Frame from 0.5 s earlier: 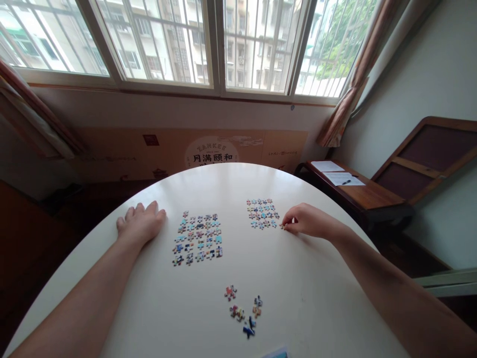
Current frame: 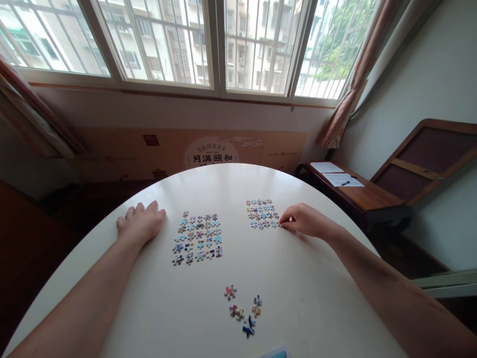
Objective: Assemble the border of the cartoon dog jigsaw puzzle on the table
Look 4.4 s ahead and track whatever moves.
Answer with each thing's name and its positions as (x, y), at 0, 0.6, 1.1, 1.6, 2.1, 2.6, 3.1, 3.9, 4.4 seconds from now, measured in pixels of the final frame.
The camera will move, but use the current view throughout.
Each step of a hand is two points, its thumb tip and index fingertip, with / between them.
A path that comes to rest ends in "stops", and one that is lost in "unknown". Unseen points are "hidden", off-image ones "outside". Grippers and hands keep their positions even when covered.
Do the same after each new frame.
pink-red puzzle piece: (230, 292) (230, 292) (237, 285) (257, 242) (257, 237) stops
yellow and maroon puzzle piece: (236, 312) (236, 312) (236, 312) (236, 312) (236, 312) (236, 312) (236, 312) (242, 291) (269, 243)
right hand: (284, 225)/(280, 227) (277, 227)/(276, 230) (250, 283)/(242, 291) (258, 240)/(258, 242) (260, 237)/(256, 241) (260, 234)/(254, 238) (255, 286)/(244, 296) (253, 289)/(252, 294) (273, 241)/(270, 248)

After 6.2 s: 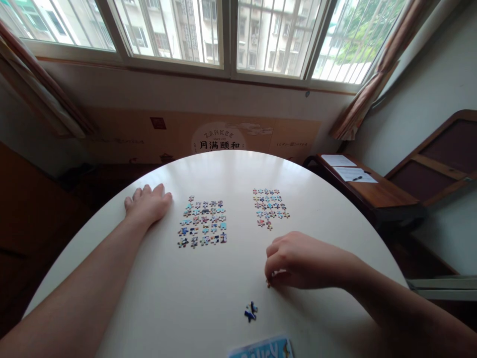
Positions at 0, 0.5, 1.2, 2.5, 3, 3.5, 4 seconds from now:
orange and blue puzzle piece: (268, 281) (280, 230) (276, 224) stops
dark blue puzzle piece: (251, 311) (251, 311) (251, 311) (291, 232) (286, 225) (283, 224) (282, 224)
right hand: (277, 278)/(272, 287) (286, 227)/(280, 234) (280, 222)/(277, 227) (299, 233)/(291, 237) (292, 223)/(284, 229) (290, 222)/(280, 227) (301, 191)/(296, 188)

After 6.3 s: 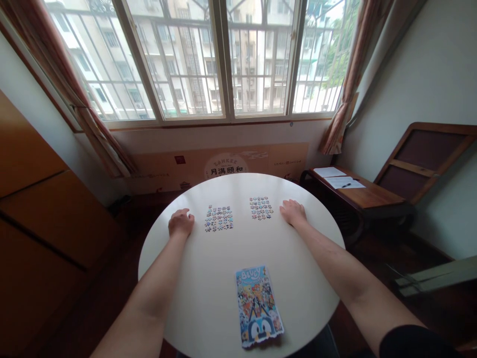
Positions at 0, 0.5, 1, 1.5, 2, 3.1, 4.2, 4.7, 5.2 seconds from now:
light blue puzzle piece: (209, 212) (209, 212) (209, 212) (209, 212) (209, 212) (209, 212) (192, 221) (210, 241) (256, 235)
left hand: (190, 215)/(189, 211) (187, 217)/(188, 215) (186, 217)/(188, 216) (189, 213)/(187, 214) (194, 211)/(196, 212) (193, 213)/(199, 215) (185, 224)/(191, 223) (201, 242)/(205, 244) (251, 242)/(251, 245)

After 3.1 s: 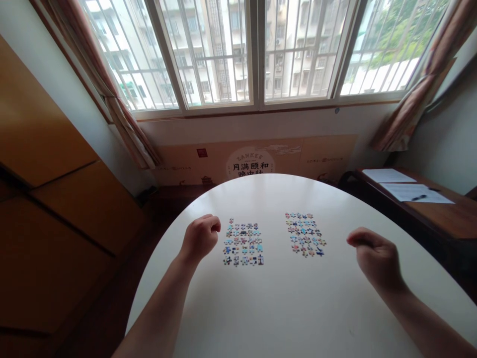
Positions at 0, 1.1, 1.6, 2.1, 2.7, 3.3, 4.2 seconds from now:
light blue puzzle piece: (230, 228) (207, 237) (230, 283) (304, 287) (300, 269) (299, 269) (297, 262)
left hand: (209, 231)/(216, 234) (199, 242)/(207, 238) (218, 283)/(223, 286) (295, 299)/(296, 305) (287, 267)/(293, 269) (291, 274)/(293, 276) (291, 272)/(292, 266)
right hand: (357, 244)/(348, 243) (356, 243)/(348, 243) (360, 241)/(350, 238) (350, 246)/(339, 250) (307, 269)/(298, 271) (302, 268)/(303, 272) (300, 260)/(300, 261)

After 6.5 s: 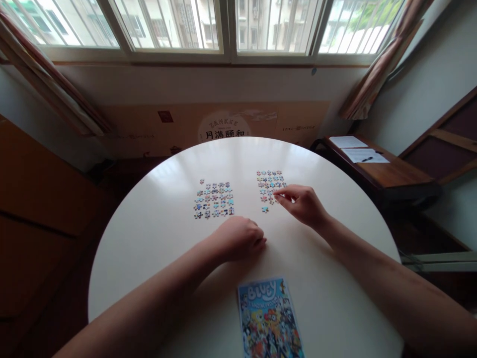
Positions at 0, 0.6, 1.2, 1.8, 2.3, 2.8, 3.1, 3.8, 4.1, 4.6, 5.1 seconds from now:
left hand: (261, 240)/(250, 248) (266, 245)/(255, 251) (209, 186)/(210, 196) (183, 192)/(190, 194) (179, 191)/(187, 194) (189, 192)/(200, 196) (209, 203)/(213, 203) (213, 209)/(215, 208) (213, 209)/(215, 209) (212, 209)/(212, 207) (223, 206)/(221, 209)
right hand: (277, 196)/(273, 197) (296, 195)/(295, 202) (302, 202)/(301, 210) (306, 205)/(307, 209) (305, 212)/(309, 214) (300, 209)/(300, 213) (300, 209)/(299, 213) (298, 206)/(296, 213) (298, 206)/(296, 213) (298, 205)/(293, 213) (298, 204)/(288, 212)

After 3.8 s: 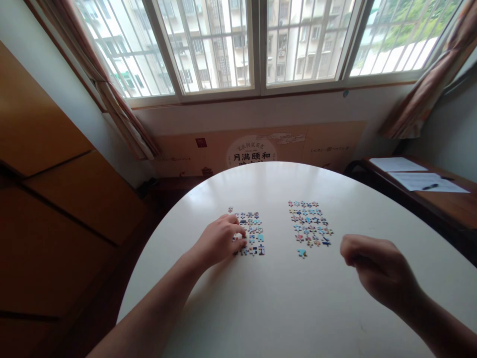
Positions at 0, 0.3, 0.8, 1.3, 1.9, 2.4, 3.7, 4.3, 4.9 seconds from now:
light blue and yellow puzzle piece: (244, 240) (244, 239) (244, 238) (256, 244) (287, 280) (291, 277) (304, 260) (301, 257) (301, 257)
left hand: (244, 241)/(246, 240) (244, 242)/(246, 241) (243, 242)/(243, 240) (259, 246)/(256, 249) (281, 267)/(286, 271) (283, 279)/(284, 281) (299, 261)/(301, 262) stops
right hand: (357, 260)/(357, 272) (357, 260)/(357, 272) (358, 259)/(353, 271) (358, 258)/(345, 269) (329, 260)/(315, 269) (321, 258)/(303, 253) (318, 260)/(299, 258) (315, 260)/(306, 260) (314, 263)/(306, 265)

